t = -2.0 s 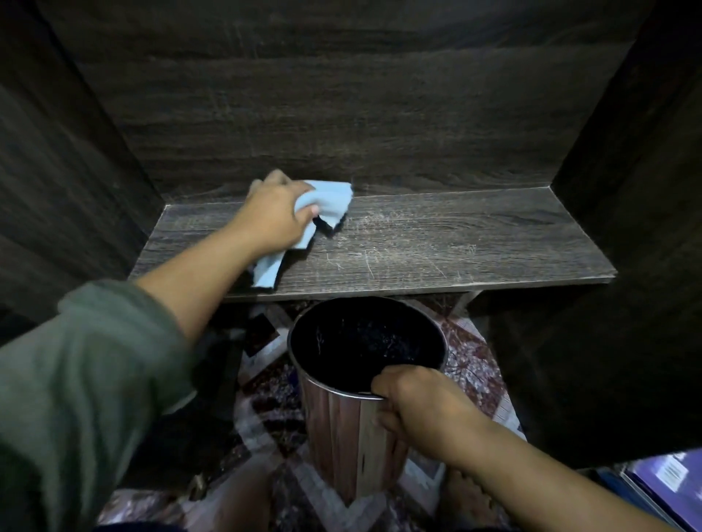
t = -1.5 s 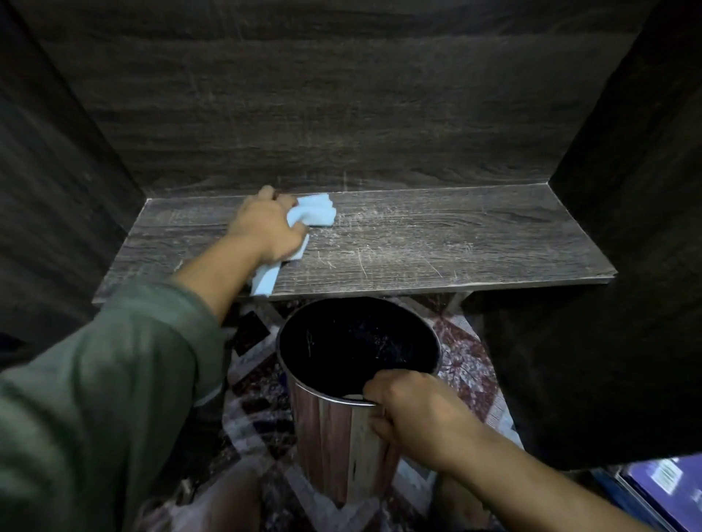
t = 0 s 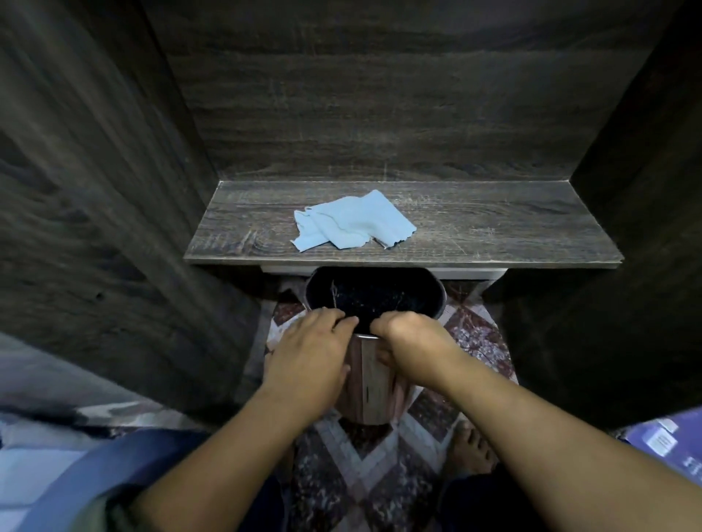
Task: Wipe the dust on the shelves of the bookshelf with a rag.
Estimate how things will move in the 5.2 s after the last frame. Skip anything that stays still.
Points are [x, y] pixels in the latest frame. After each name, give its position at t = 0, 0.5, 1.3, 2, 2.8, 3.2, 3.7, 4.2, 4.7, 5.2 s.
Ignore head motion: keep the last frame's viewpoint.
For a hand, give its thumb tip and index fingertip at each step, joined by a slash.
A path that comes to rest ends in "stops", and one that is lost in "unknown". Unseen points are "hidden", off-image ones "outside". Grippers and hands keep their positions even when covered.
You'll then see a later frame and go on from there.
light blue rag: [353, 223] [353, 223] [421, 177] [495, 175] [406, 225] [546, 215] [523, 192] [472, 208] [492, 204] [431, 190]
wood-patterned waste bin: [371, 335] [354, 328] [378, 325] [390, 326] [402, 333] [439, 341] [465, 336] [469, 326] [464, 325] [436, 324]
left hand: [345, 372]/[354, 325] [325, 342]/[335, 329] [340, 351]/[352, 335] [348, 350]/[365, 331] [363, 341]/[373, 328] [403, 337]/[414, 324] [430, 329]/[442, 317] [426, 322]/[438, 309] [419, 327]/[427, 316] [401, 325]/[410, 313]
right hand: [380, 345]/[375, 335] [389, 288]/[381, 282] [436, 187]/[438, 167] [505, 189]/[515, 173] [422, 245]/[409, 220] [538, 222]/[554, 202] [522, 203]/[532, 184] [481, 226]/[461, 208] [495, 227]/[486, 204] [445, 206]/[436, 184]

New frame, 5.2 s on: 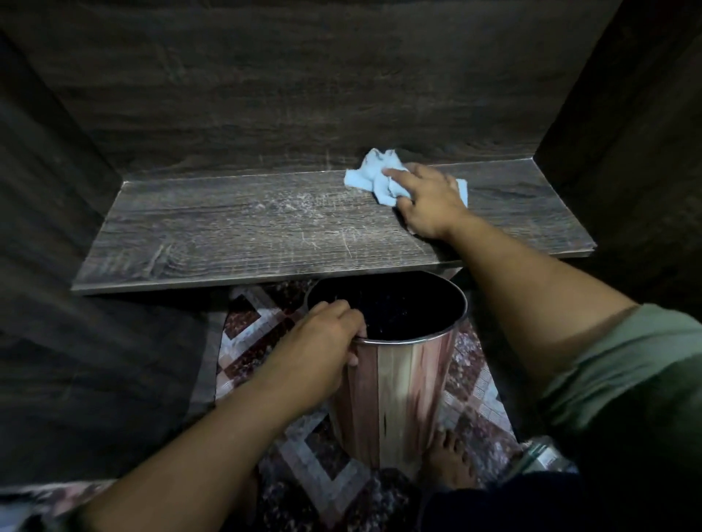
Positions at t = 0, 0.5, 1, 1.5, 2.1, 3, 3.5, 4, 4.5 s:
light blue rag: [382, 179] [435, 178] [423, 292] [491, 203] [508, 223] [492, 267] hidden outside hidden
wood-patterned waste bin: [388, 360] [362, 369] [377, 376] [428, 369] [446, 335] [436, 308] stops
left hand: [354, 349]/[363, 334] [320, 375]/[336, 360] [342, 373]/[356, 360] [394, 369]/[407, 363] [414, 362]/[425, 353] [351, 312]/[347, 256] [597, 132]/[562, 84] outside outside
right hand: [399, 197]/[388, 171] [459, 192]/[444, 166] [447, 276]/[414, 270] [498, 229]/[494, 187] [490, 250]/[493, 215] [490, 278]/[478, 236] outside outside outside

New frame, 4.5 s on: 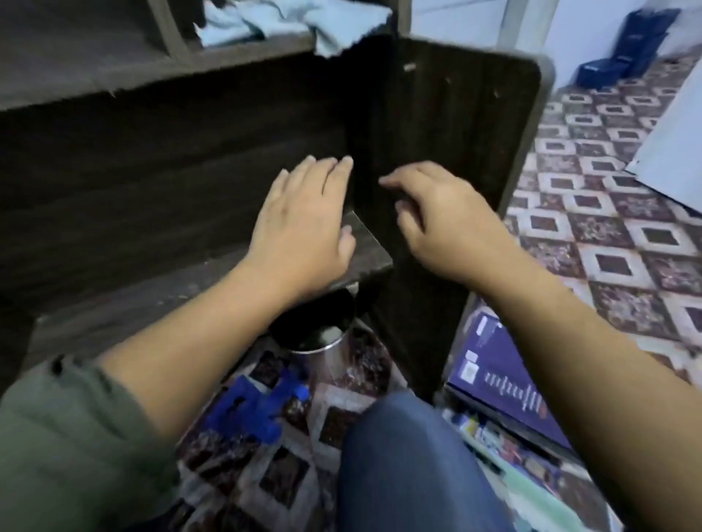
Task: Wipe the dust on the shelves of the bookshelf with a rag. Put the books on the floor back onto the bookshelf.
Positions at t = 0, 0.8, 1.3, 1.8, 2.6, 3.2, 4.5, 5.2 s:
book stack with purple Pengajian Am cover: [507, 378] [507, 378] [557, 367] [576, 370] [305, 294] [197, 298] [313, 305] [313, 305]
workbook stack with green cover: [516, 483] [516, 483] [516, 483] [516, 483] [516, 483] [516, 483] [516, 483] [508, 524]
left hand: [347, 230]/[341, 157] [476, 384]/[487, 369] [470, 394]/[497, 361] [488, 372]/[505, 359] [241, 301]/[261, 262] [154, 378]/[169, 336] [471, 363]/[453, 362] [459, 351]/[458, 344]
right hand: [401, 205]/[381, 176] [527, 442]/[531, 390] [536, 450]/[527, 394] [558, 425]/[558, 387] [333, 306]/[322, 261] [232, 325]/[204, 309] [491, 502]/[496, 459] [470, 507]/[485, 451]

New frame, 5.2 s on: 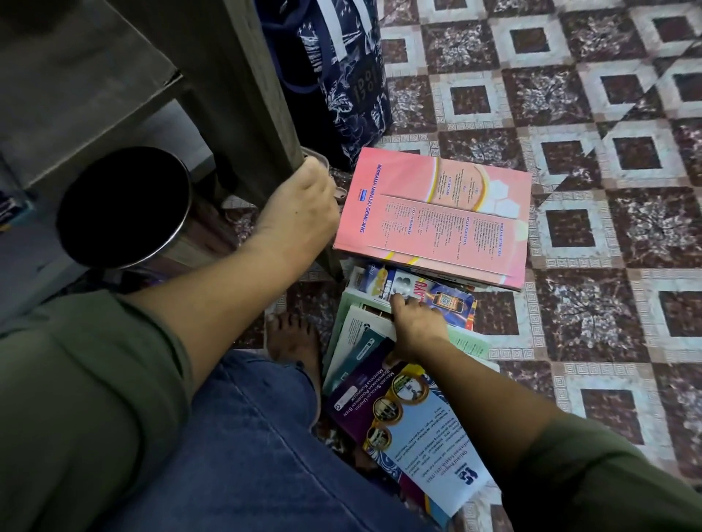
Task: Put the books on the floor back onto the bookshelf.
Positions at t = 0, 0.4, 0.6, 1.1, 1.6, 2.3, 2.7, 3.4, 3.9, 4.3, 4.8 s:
workbook stack with green cover: [406, 400] [403, 395] [406, 396] [467, 331] [456, 311] [429, 292] [409, 293] outside outside outside outside
left hand: [322, 205]/[325, 195] [325, 203]/[328, 194] [319, 205]/[322, 193] [326, 275]/[346, 216] [345, 286]/[354, 249] [349, 300]/[362, 269] [382, 309]/[379, 280] outside outside outside outside
right hand: [385, 368]/[397, 307] [382, 359]/[396, 326] [380, 365]/[394, 334] [420, 294]/[420, 276] [390, 289]/[384, 274] [421, 295]/[428, 283] [413, 304]/[420, 293] outside outside outside outside

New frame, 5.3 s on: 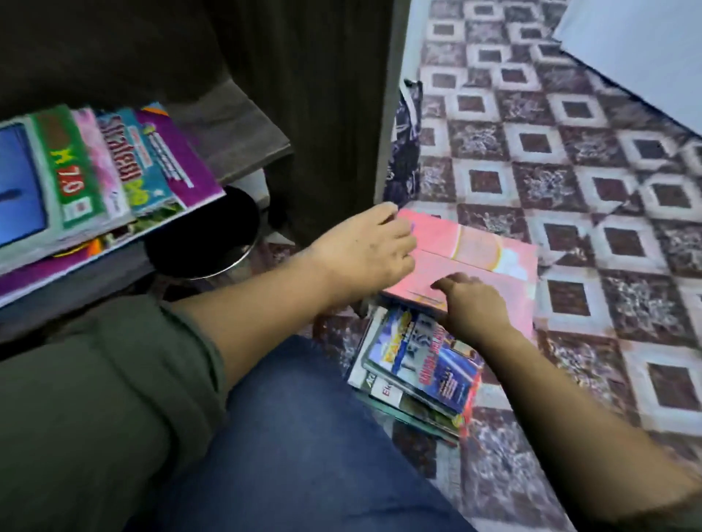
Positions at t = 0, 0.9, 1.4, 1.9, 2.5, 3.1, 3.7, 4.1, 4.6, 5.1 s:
salmon-pink book: [466, 265] [490, 248] [441, 274] [434, 278] [132, 181] outside outside outside outside outside
bright pink Science book: hidden [498, 259] [483, 309] hidden hidden hidden hidden hidden hidden hidden
black and blue science book: hidden hidden [463, 347] [469, 392] [154, 309] outside outside stops
left hand: [386, 251]/[377, 262] [390, 226]/[388, 221] [398, 262]/[424, 250] [386, 295]/[412, 259] [36, 271]/[25, 177] outside outside outside outside outside
right hand: [430, 311]/[432, 284] [483, 264]/[473, 239] [450, 300]/[464, 284] [441, 332]/[476, 306] [237, 238]/[224, 160] outside [67, 240]/[3, 176] [48, 250]/[18, 163] [50, 204]/[17, 167] outside

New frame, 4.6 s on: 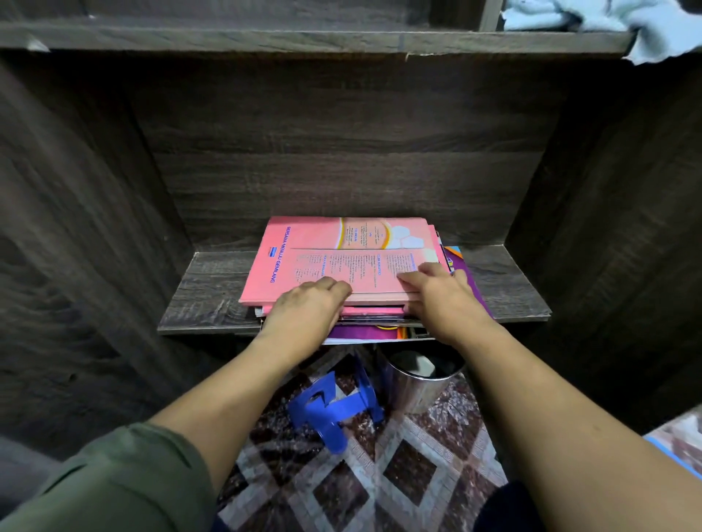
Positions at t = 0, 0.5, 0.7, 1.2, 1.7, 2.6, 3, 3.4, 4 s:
salmon-pink book: [340, 259] [307, 240] [274, 227] [191, 186] [123, 214] stops
bright pink Science book: [367, 310] [367, 310] [367, 310] [367, 310] [367, 310] [354, 268] [333, 261] [278, 213] [189, 232]
left hand: [341, 303]/[345, 289] [319, 284]/[326, 245] [273, 266]/[286, 190] [171, 208]/[150, 150] [55, 198]/[28, 147] [329, 310]/[339, 291] [343, 319]/[334, 292] [274, 263]/[266, 249] [193, 214]/[181, 125]
right hand: [409, 300]/[400, 270] [378, 252]/[369, 227] [357, 308]/[355, 266] [357, 335]/[347, 282] [360, 328]/[347, 281] [386, 328]/[395, 277] [403, 287]/[378, 276] [363, 304]/[372, 269] [367, 320]/[356, 290]

